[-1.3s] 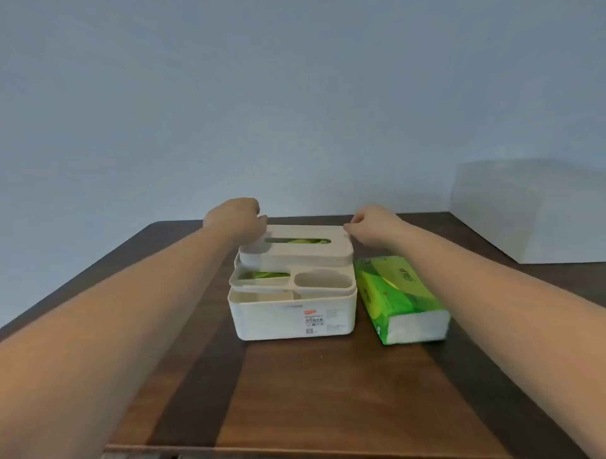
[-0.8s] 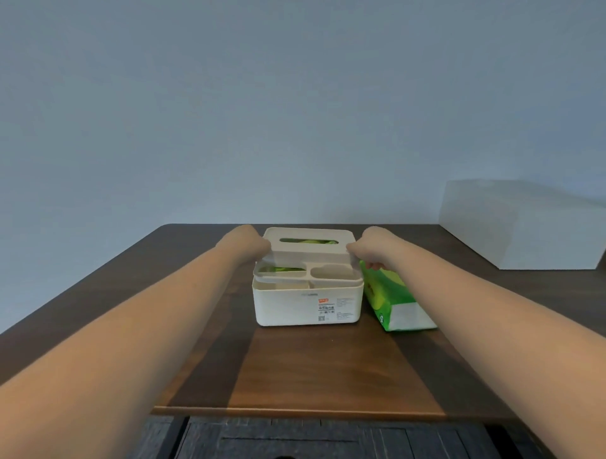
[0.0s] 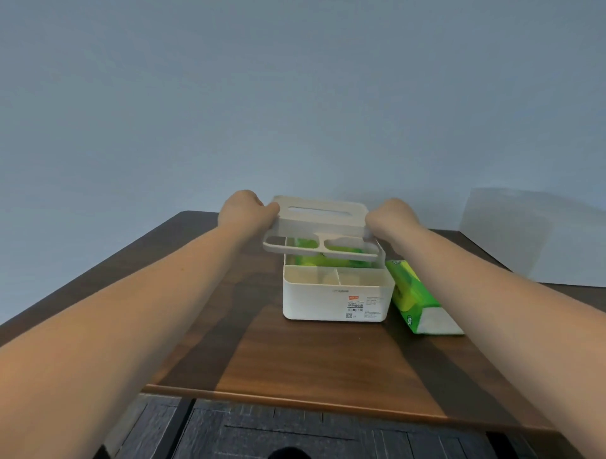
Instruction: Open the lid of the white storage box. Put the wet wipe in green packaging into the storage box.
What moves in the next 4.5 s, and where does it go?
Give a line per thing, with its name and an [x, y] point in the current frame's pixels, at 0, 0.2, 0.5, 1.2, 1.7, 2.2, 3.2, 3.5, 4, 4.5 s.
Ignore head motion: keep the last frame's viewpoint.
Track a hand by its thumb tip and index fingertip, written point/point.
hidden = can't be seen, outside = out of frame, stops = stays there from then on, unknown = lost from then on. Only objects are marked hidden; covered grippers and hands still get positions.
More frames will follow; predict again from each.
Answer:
white slotted storage box lid: [319, 227] [268, 236] [216, 269] [211, 293] [222, 295] stops
flat crumpled green wipe pack: [328, 254] [328, 254] [328, 254] [328, 254] [328, 254] [334, 248] [293, 193] [289, 228] [288, 234] [288, 234]
full green wipe pack: [419, 299] [419, 299] [419, 299] [419, 299] [419, 299] [424, 302] [398, 218] [351, 220] [338, 240] [336, 243]
left hand: [267, 209]/[264, 219] [209, 229]/[208, 238] [154, 270]/[153, 276] [161, 270]/[158, 268] [262, 229]/[257, 235] [311, 248]/[305, 235] [255, 204]/[261, 211] [265, 225]/[267, 225] [263, 233]/[264, 228] [223, 245]/[225, 243]
right hand: [374, 238]/[376, 234] [322, 237]/[327, 231] [265, 268]/[264, 266] [253, 285]/[252, 292] [347, 219]/[343, 219] [388, 286]/[408, 260] [383, 216]/[397, 181] [338, 237]/[324, 187] [327, 258]/[303, 220] [298, 217]/[302, 214]

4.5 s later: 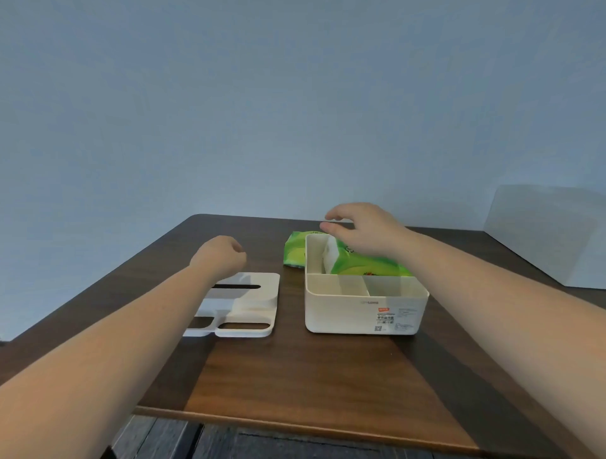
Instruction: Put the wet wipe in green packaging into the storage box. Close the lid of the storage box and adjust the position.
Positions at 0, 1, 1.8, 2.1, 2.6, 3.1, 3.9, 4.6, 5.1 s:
white slotted storage box lid: [232, 303] [235, 272] [323, 266] [357, 264] [359, 264] [358, 263] [362, 262] [389, 255] [465, 225]
white storage box base: [364, 295] [364, 295] [364, 295] [364, 295] [364, 295] [364, 295] [364, 295] [396, 298] [471, 258]
full green wipe pack: [366, 262] [366, 262] [366, 262] [366, 262] [366, 262] [366, 262] [366, 262] [403, 245] [478, 213]
left hand: [239, 252]/[240, 249] [194, 258]/[188, 252] unknown
right hand: [321, 222]/[323, 218] [268, 250]/[272, 240] unknown

